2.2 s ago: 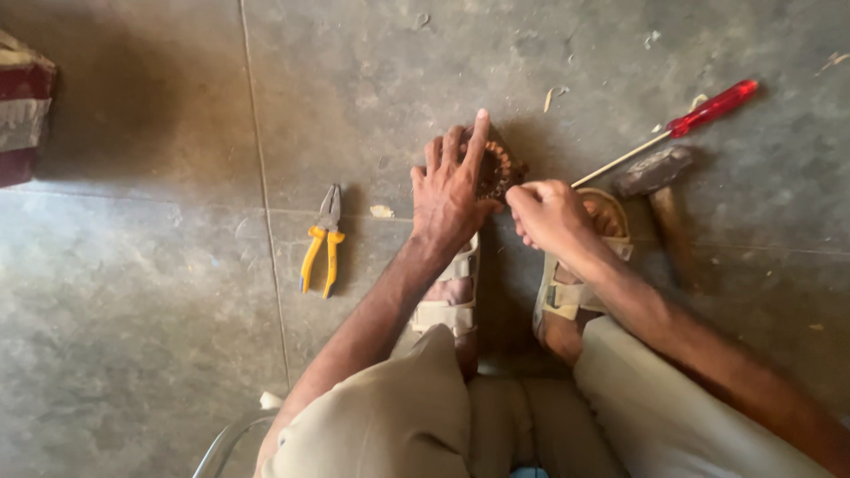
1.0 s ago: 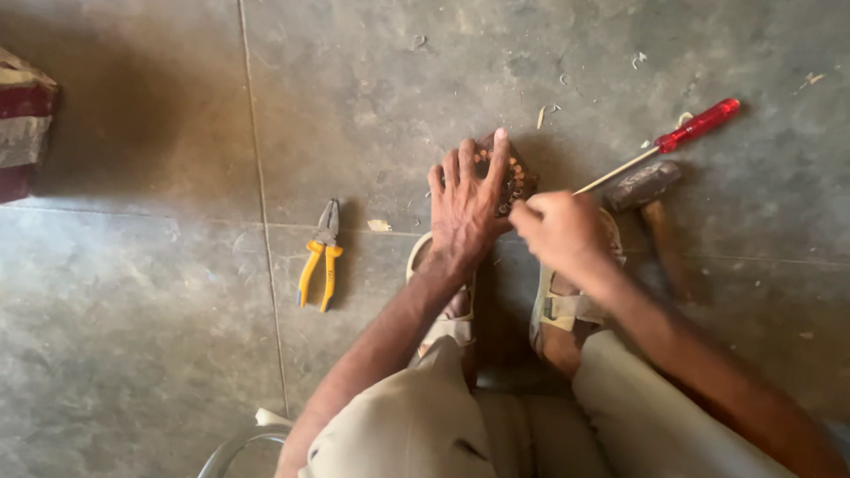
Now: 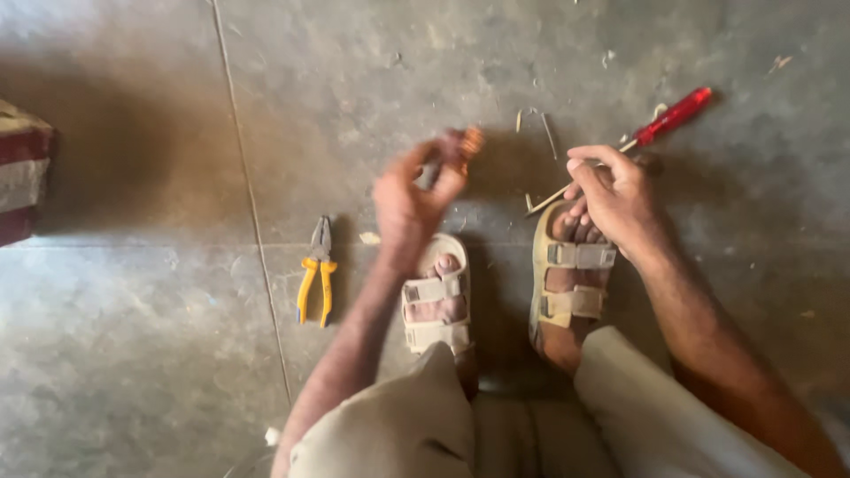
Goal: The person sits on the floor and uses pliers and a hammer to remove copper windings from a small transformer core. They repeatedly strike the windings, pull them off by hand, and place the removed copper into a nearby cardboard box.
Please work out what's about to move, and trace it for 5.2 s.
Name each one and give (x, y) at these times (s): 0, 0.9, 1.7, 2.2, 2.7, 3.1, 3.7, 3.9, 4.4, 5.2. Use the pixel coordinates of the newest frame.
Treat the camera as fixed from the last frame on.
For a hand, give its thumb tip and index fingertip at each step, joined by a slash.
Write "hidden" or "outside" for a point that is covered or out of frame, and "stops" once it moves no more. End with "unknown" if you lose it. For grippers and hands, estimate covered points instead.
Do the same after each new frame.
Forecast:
stator core with copper windings: (449, 153) (420, 159) (449, 150) (449, 150) (455, 152) (436, 149) (430, 165) (438, 167) (430, 155) (425, 173)
yellow-handled pliers: (319, 266) (319, 266) (319, 252) (504, 230) (495, 229) (501, 215) (504, 195) (506, 186) (501, 180) (500, 230)
left hand: (458, 165)/(438, 139) (412, 190)/(384, 149) (338, 243)/(299, 235) (481, 205)/(455, 199) (449, 138)/(457, 103) (423, 163)/(404, 125) (447, 195)/(407, 165) (451, 194)/(418, 163) (446, 163)/(410, 132) (416, 138)/(394, 141)
right hand: (574, 164)/(569, 157) (640, 153)/(642, 132) (585, 183)/(588, 162) (494, 247)/(479, 234) (496, 261)/(501, 251) (500, 247)/(503, 242) (524, 230)/(523, 206) (546, 214)/(526, 191) (531, 207)/(527, 171) (511, 262)/(513, 237)

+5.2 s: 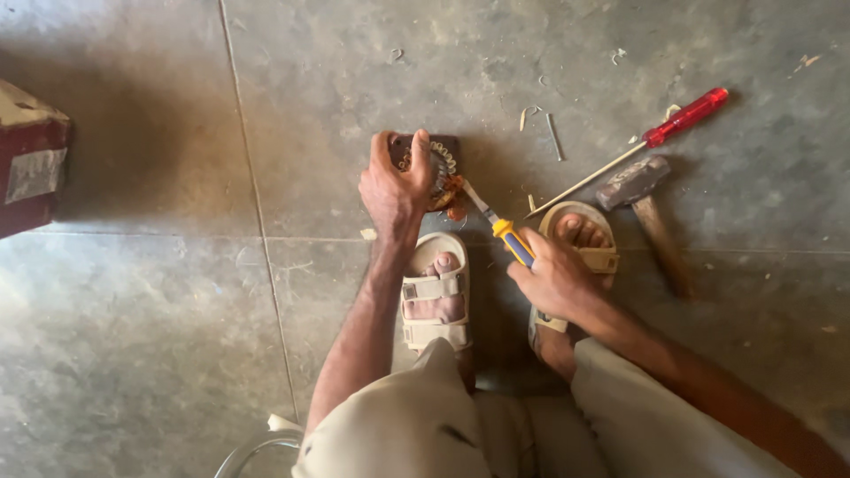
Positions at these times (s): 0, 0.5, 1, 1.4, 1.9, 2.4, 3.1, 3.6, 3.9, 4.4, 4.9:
stator core with copper windings: (429, 170) (438, 180) (443, 186) (444, 175) (418, 156) (418, 160) (434, 144) (423, 165) (424, 166) (447, 159) (452, 152)
yellow-handled pliers: (503, 230) (523, 211) (518, 215) (516, 214) (506, 212) (522, 207) (487, 181) (493, 213) (490, 213) (526, 159) (515, 177)
left hand: (421, 134)/(400, 137) (434, 158)/(412, 155) (443, 169)/(419, 157) (440, 154)/(416, 143) (385, 119)/(383, 133) (419, 143)/(394, 141) (447, 123)/(426, 120) (393, 125)/(397, 139) (393, 130)/(398, 142) (427, 124)/(421, 130) (453, 122)/(438, 126)
right hand: (514, 262)/(517, 237) (518, 247)/(524, 233) (537, 251)/(528, 235) (525, 252)/(538, 233) (500, 241)/(519, 242) (519, 240)/(520, 213) (518, 207)/(524, 202) (488, 230)/(491, 243) (497, 225)/(504, 245) (538, 211)/(541, 181) (543, 203)/(548, 194)

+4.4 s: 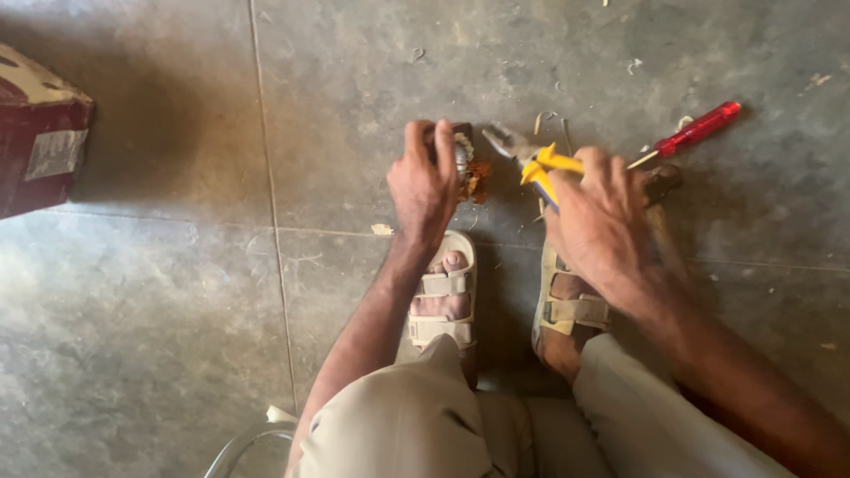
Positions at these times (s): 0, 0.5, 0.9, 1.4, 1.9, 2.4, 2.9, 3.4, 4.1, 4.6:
stator core with copper windings: (460, 159) (465, 152) (453, 161) (457, 159) (459, 158) (440, 169) (452, 161) (457, 159) (448, 167) (469, 158)
yellow-handled pliers: (537, 163) (525, 180) (515, 212) (527, 183) (519, 179) (501, 225) (527, 197) (511, 187) (516, 204) (528, 179)
left hand: (442, 124)/(435, 130) (467, 123)/(452, 126) (431, 122)/(427, 130) (441, 129)/(433, 133) (451, 129)/(439, 132) (413, 142)/(415, 147) (439, 140)/(432, 140) (446, 135)/(440, 133) (420, 145)/(418, 144) (465, 141)/(458, 140)
right hand: (546, 215)/(550, 185) (552, 207)/(558, 199) (505, 227)/(509, 241) (536, 223)/(536, 200) (540, 207)/(555, 205) (500, 238)/(494, 246) (530, 233)/(537, 211) (543, 219)/(548, 211) (503, 235)/(514, 231) (557, 207)/(558, 201)

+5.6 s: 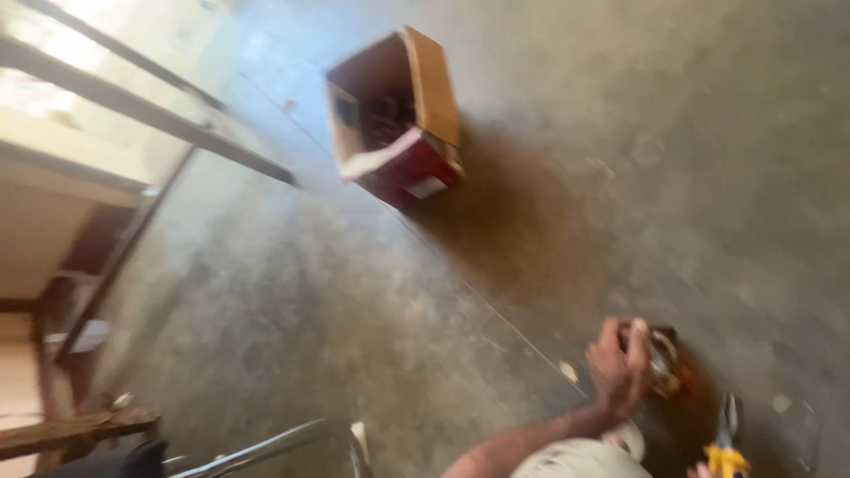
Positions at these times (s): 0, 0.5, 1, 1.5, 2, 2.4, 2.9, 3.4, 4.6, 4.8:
stator core with copper windings: (660, 361) (659, 364) (661, 367) (659, 358) (659, 363) (636, 355) (640, 353) (642, 354) (616, 350) (623, 356)
yellow-handled pliers: (725, 457) outside outside (757, 477) (744, 470) (710, 450) (701, 459) stops
thin metal pin: (788, 438) (788, 438) (788, 438) (788, 438) (788, 438) (788, 438) (776, 425) (694, 363) hidden hidden
left hand: (640, 323)/(637, 333) (669, 369)/(651, 315) (631, 379)/(667, 325) (656, 362)/(625, 331) (686, 340)/(660, 324) (647, 323)/(627, 325) (651, 328)/(630, 308) (659, 360)/(649, 322) (636, 416)/(654, 400) (629, 354)/(627, 342)
right hand: (700, 442)/(695, 440) outside outside outside (696, 475)/(683, 477) (644, 455)/(678, 464) (754, 446)/(776, 432) (681, 373)/(686, 366) (649, 425)/(665, 410) (678, 461)/(691, 446)

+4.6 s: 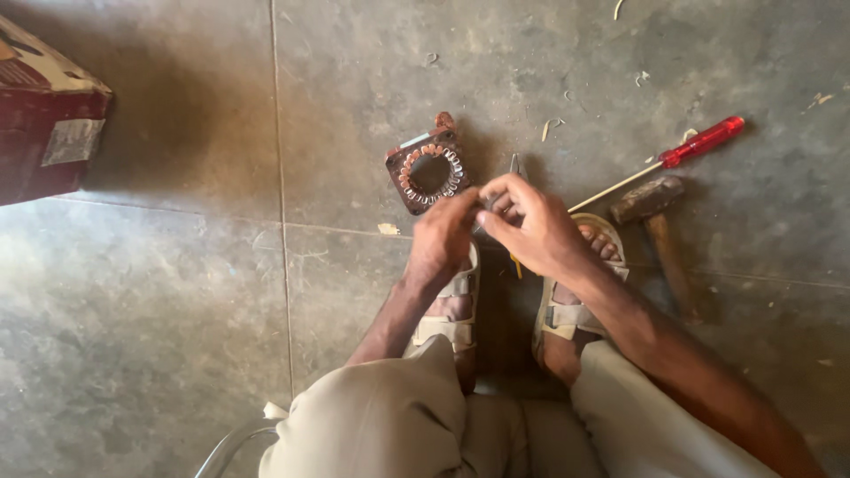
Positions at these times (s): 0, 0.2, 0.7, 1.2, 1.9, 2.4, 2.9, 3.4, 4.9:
stator core with copper windings: (428, 170) (435, 170) (438, 169) (437, 168) (460, 155) (471, 137) (460, 153) (456, 154) (466, 162)
wooden-handled hammer: (655, 222) (655, 222) (655, 222) (655, 222) (661, 221) (658, 180) (517, 202) (511, 190) (493, 167)
left hand: (473, 212)/(478, 190) (435, 169)/(427, 159) (432, 160)/(425, 154) (429, 163)/(433, 154) (457, 148)/(459, 143) (478, 143)/(474, 130) (457, 149)/(457, 151) (455, 148)/(453, 148) (450, 141)/(449, 133)
right hand: (482, 217)/(486, 195) (518, 222)/(521, 202) (521, 234)/(525, 225) (547, 229)/(556, 218) (643, 228)/(665, 218) (616, 196)/(626, 184) (515, 216)/(538, 201) (513, 207)/(535, 194) (498, 187)/(520, 170)

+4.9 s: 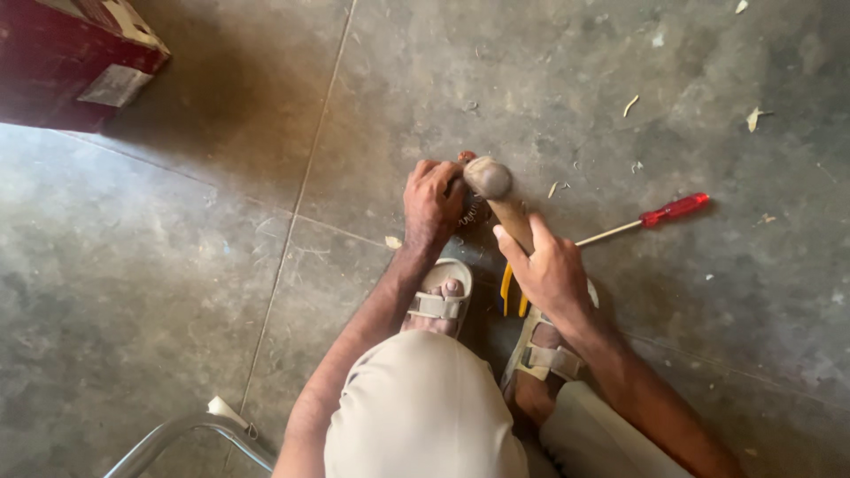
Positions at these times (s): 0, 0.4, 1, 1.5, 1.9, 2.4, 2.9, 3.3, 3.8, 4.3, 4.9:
wooden-handled hammer: (505, 206) (502, 201) (523, 194) (510, 198) (505, 198) (511, 185) (524, 196) (528, 199) (513, 201) (548, 249) (554, 244)
left hand: (461, 179)/(461, 172) (463, 179)/(461, 169) (466, 176)/(463, 168) (469, 176)/(467, 171) (470, 177)/(468, 170) (473, 172)/(470, 168) (472, 175)/(470, 168) (477, 175)/(474, 169) (480, 175)/(481, 161) (478, 201)/(459, 169) (466, 179)/(439, 184)
right hand: (500, 227)/(519, 218) (497, 226)/(521, 221) (514, 224)/(537, 223) (508, 222)/(529, 215) (507, 220)/(528, 213) (505, 220)/(529, 221) (514, 228)/(532, 225) (517, 227)/(535, 222) (516, 224)/(536, 223) (536, 279)/(546, 297) (543, 275)/(541, 289)

